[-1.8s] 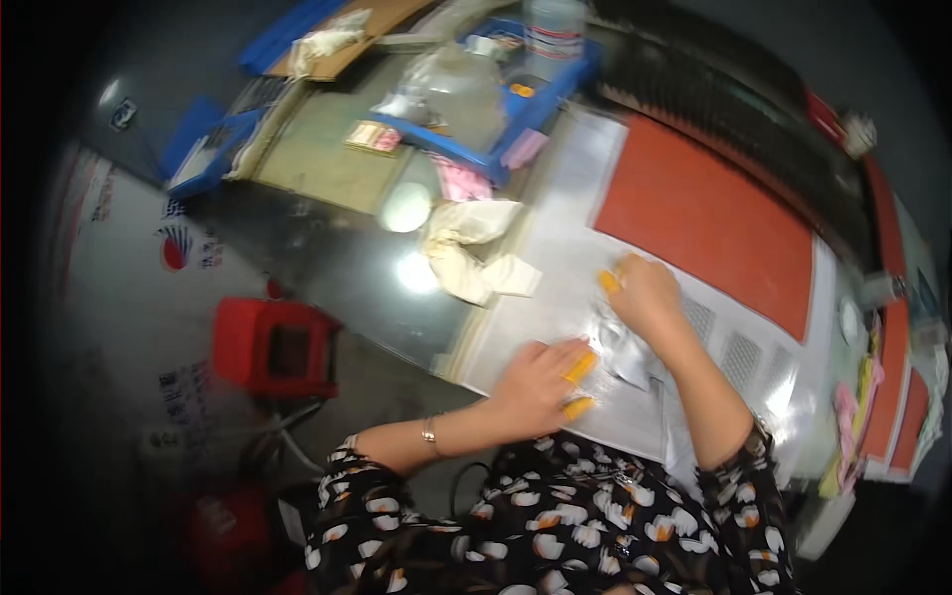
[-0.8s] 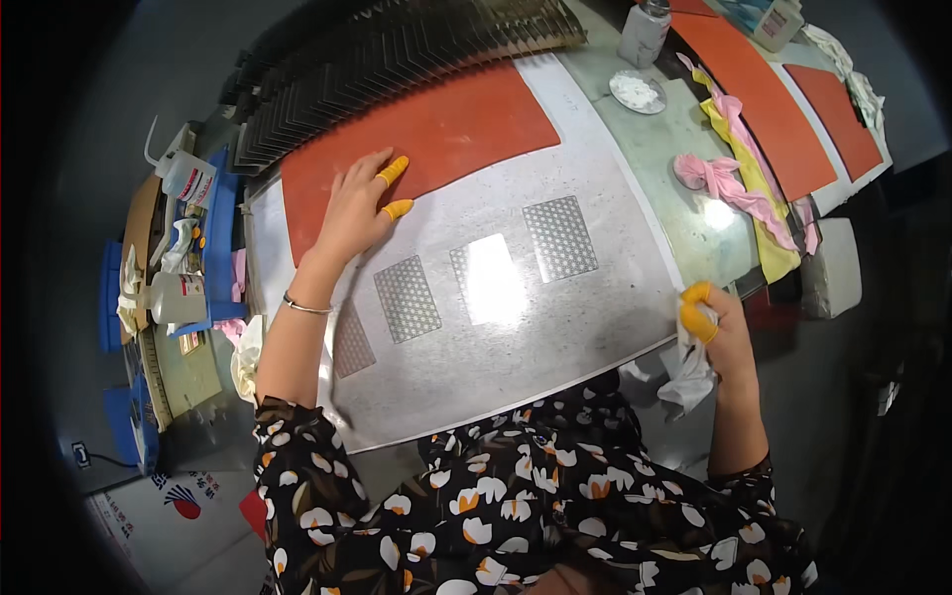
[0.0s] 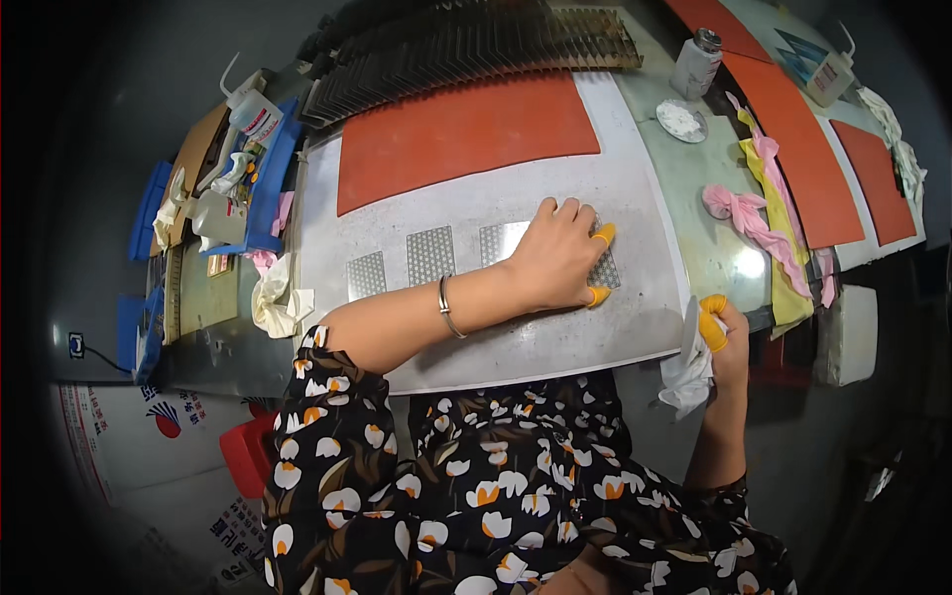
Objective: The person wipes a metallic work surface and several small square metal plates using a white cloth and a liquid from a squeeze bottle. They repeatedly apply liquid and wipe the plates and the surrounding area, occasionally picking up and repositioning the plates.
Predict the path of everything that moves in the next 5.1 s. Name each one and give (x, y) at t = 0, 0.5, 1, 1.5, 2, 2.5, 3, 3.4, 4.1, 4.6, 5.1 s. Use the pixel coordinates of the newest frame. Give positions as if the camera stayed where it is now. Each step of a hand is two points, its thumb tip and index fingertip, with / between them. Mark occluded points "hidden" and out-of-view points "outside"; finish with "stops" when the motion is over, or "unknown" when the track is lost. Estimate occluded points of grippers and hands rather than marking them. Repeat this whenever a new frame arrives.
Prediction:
small metal plate: (366, 275) (366, 275) (366, 275) (366, 275) (366, 275) (366, 275) (371, 303) (365, 279) (362, 286) stops
small metal plate: (430, 254) (430, 254) (430, 254) (442, 266) (441, 292) (429, 267) stops
small metal plate: (501, 244) (501, 244) (530, 286) (507, 253) stops
small metal plate: (599, 262) (604, 242) (591, 241) stops
white cloth with round grey pad: (687, 366) (685, 366) (685, 367) (687, 367) (693, 368) (694, 368) (691, 367) (675, 355) (610, 302) (570, 320) (541, 343)
left hand: (597, 289)/(601, 233) (579, 289)/(588, 202) (524, 318)/(543, 238) (448, 317)/(442, 223) (445, 313)/(439, 252) (417, 320)/(402, 234) (378, 321)/(374, 260) (396, 330)/(381, 277) (573, 370)/(569, 315) (504, 366)/(497, 319) (497, 373)/(488, 330)
right hand: (697, 315)/(695, 317) (691, 315)/(693, 316) (699, 316)/(697, 318) (700, 316)/(698, 320) (709, 313)/(704, 315) (713, 308)/(707, 313) (713, 305)/(706, 309) (658, 290)/(669, 288) (578, 242)/(602, 238) (530, 261)/(548, 248) (509, 294)/(528, 283)

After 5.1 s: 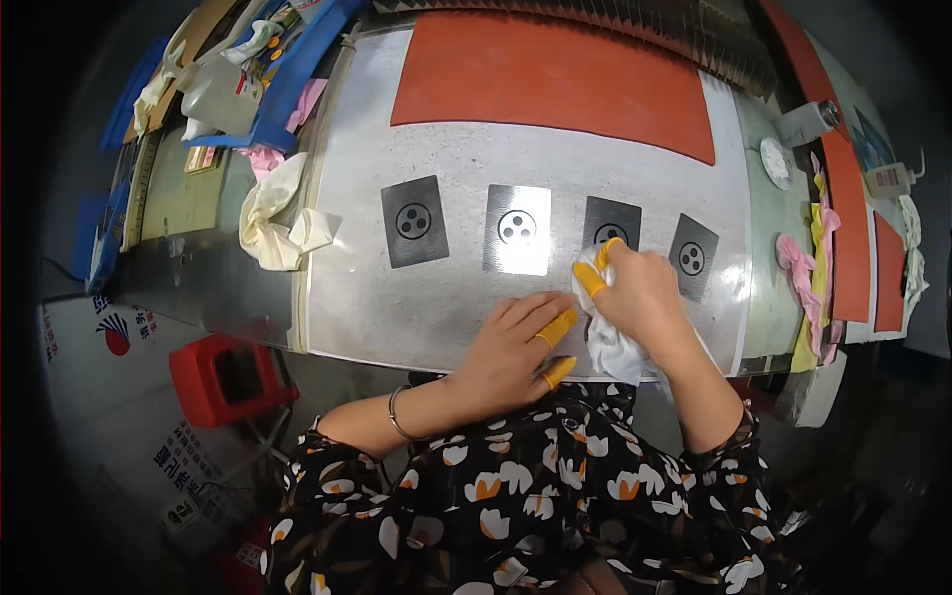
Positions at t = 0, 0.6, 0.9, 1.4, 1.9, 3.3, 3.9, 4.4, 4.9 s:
small metal plate: (415, 222) (415, 222) (415, 222) (415, 222) (415, 222) (415, 222) (430, 230) (469, 204) (430, 224)
white cloth with round grey pad: (610, 336) (529, 256) (511, 339) (422, 233) (434, 358) (490, 360) (667, 407) (742, 367) (741, 364)
cream cloth: (280, 219) (280, 219) (280, 219) (280, 219) (280, 219) (280, 219) (280, 219) (280, 219) (330, 160)
left hand: (559, 359)/(566, 313) (500, 339)/(496, 291) (468, 332)/(459, 290) (426, 326)/(413, 288) (392, 311)/(380, 285) (380, 276)/(346, 215) (424, 270)/(415, 175) (449, 251)/(465, 137) (416, 263)/(425, 170)
right hand: (589, 275)/(608, 268) (511, 185)/(532, 175) (508, 275)/(531, 265) (411, 177)/(430, 163) (430, 305)/(452, 293) (446, 330)/(458, 315) (664, 353)/(669, 354) (762, 320)/(753, 321) (764, 313)/(756, 310)

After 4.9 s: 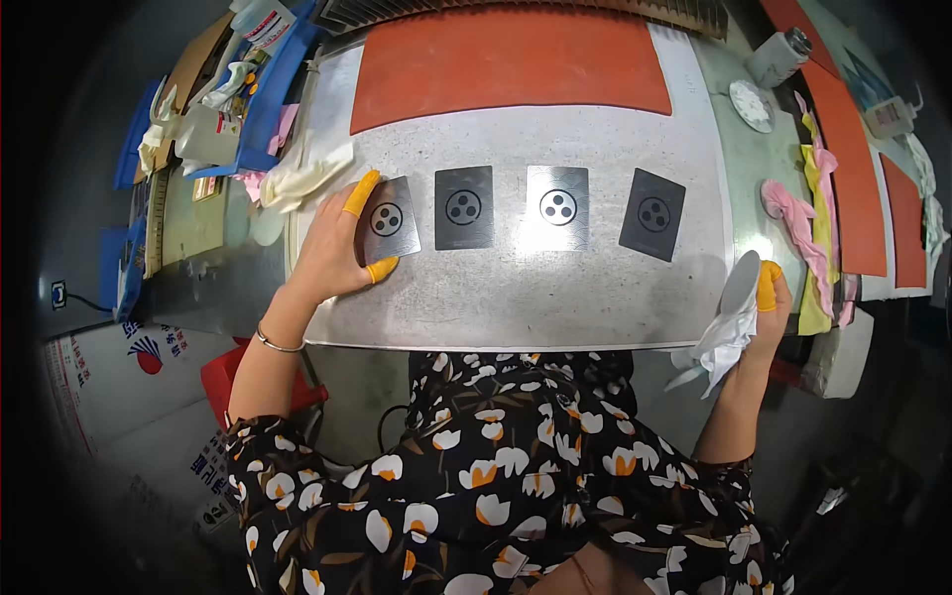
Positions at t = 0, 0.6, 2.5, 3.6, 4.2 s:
white cloth with round grey pad: (727, 330) (640, 336) (275, 286) (267, 261) (267, 261)
pink cloth: (797, 228) (797, 228) (783, 193) (796, 137) (707, 243)
cream cloth: (302, 178) (312, 142) stops
left hand: (384, 257)/(377, 174) (473, 316)/(472, 224) (263, 220)/(257, 209) (489, 300)/(495, 267) (507, 207)/(519, 164)
right hand: (757, 272)/(748, 270) (674, 297)/(675, 277) (769, 193)/(769, 185) (777, 127)/(783, 121) (677, 224)/(680, 211)

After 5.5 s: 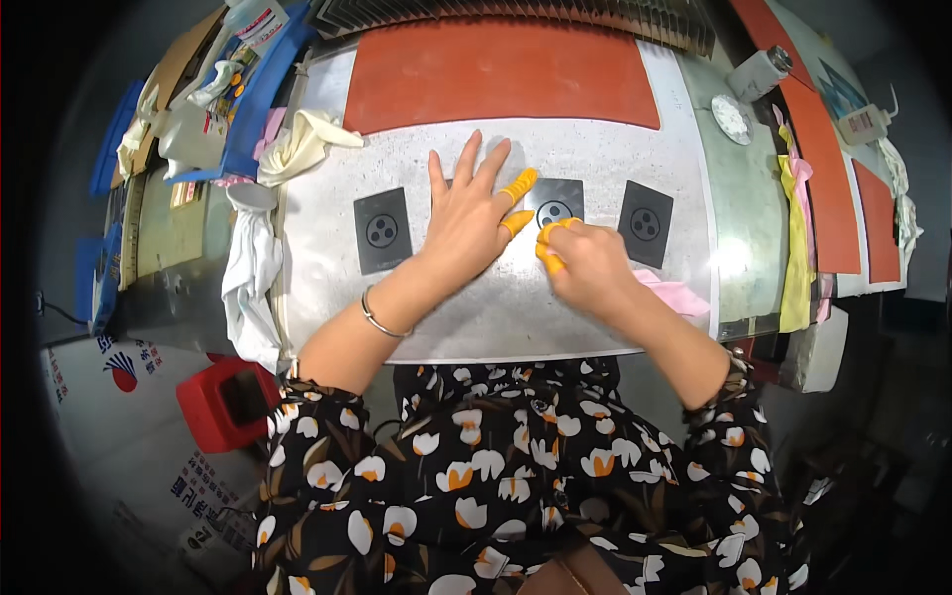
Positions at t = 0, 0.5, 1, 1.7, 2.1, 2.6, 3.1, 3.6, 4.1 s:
pink cloth: (654, 289) (661, 314) (642, 326) (652, 306) (651, 316) (642, 313) (638, 301) (641, 313) (645, 327)
right hand: (558, 255)/(559, 250) (566, 248)/(573, 249) (564, 249)/(572, 247) (612, 246)/(624, 236) (589, 249)/(595, 241) (574, 252)/(572, 246) (571, 232)/(571, 229) (564, 247)/(565, 245) (568, 257)/(574, 252)

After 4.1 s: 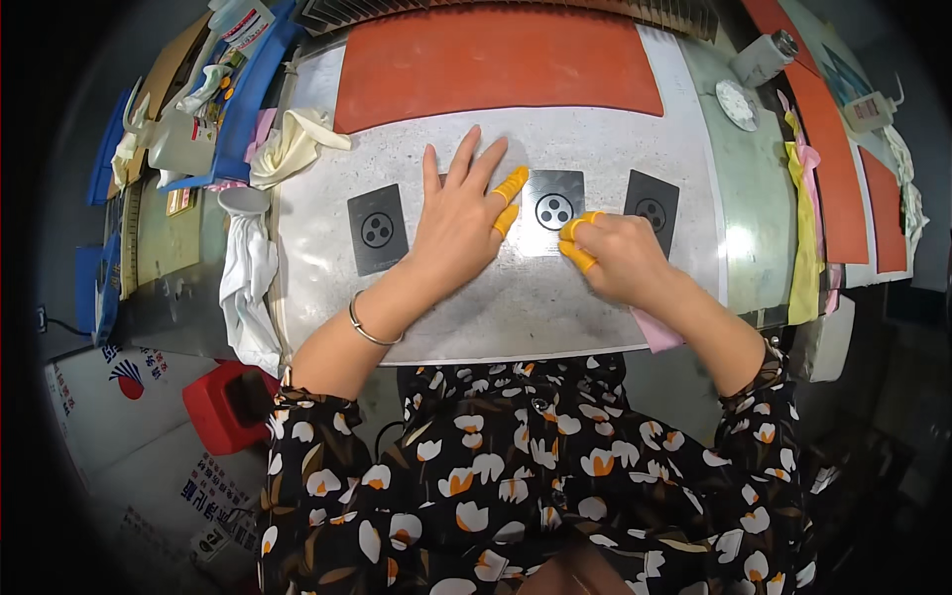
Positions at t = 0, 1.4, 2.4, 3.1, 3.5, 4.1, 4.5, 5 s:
white cloth with round grey pad: (248, 277) (248, 277) (248, 277) (248, 277) (248, 277) (248, 277) (248, 277) (276, 263)
pink cloth: (652, 323) (749, 287) (749, 288) (761, 282) (768, 289) (774, 275) (804, 250) (798, 192)
left hand: (503, 210)/(506, 187) (376, 285)/(337, 244) (383, 282)/(343, 240) (389, 290)/(342, 249) (371, 303)/(327, 257) (372, 309)/(331, 259) (254, 274)/(203, 258) (260, 224)/(247, 206)
right hand: (572, 251)/(577, 245) (750, 207)/(757, 199) (744, 201)/(746, 193) (763, 196)/(764, 189) (769, 190)/(774, 185) (777, 187)/(783, 183) (788, 168)/(792, 157) (518, 230)/(511, 191)

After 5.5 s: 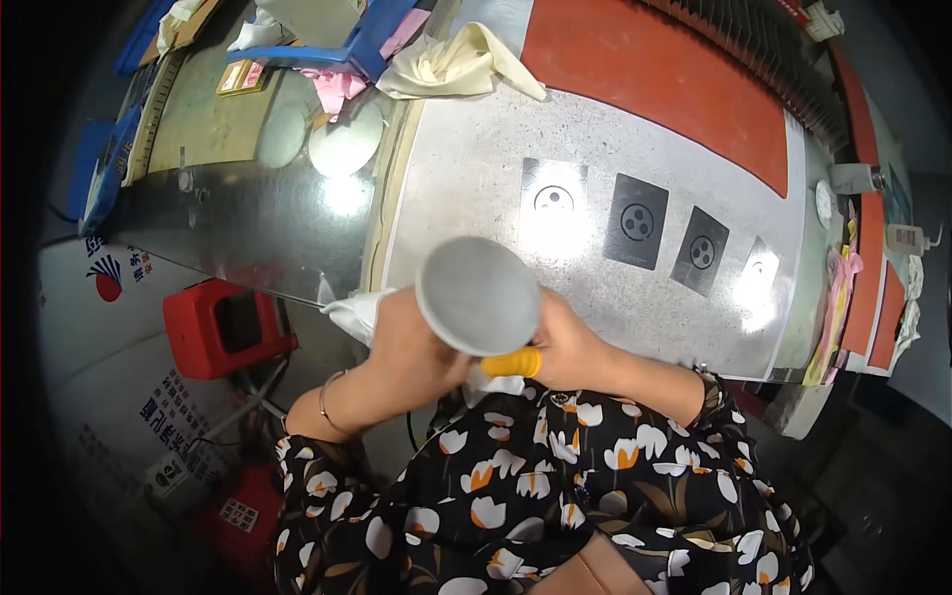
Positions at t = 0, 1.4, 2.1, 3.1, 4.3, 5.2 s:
small metal plate: (637, 222) (637, 222) (637, 222) (646, 239) hidden hidden
white cloth with round grey pad: (461, 327) (721, 337) (690, 345) (768, 356) (783, 335) (776, 335)
left hand: (489, 337)/(489, 317) (666, 305)/(693, 224) (646, 270)/(693, 198) (600, 270)/(651, 169) (841, 54)/(850, 32) (662, 289)/(711, 205)
right hand: (478, 376)/(460, 296) (732, 258)/(748, 243) (668, 275)/(693, 265) (812, 303)/(812, 285) (812, 277)/(804, 256) (827, 264)/(814, 247)

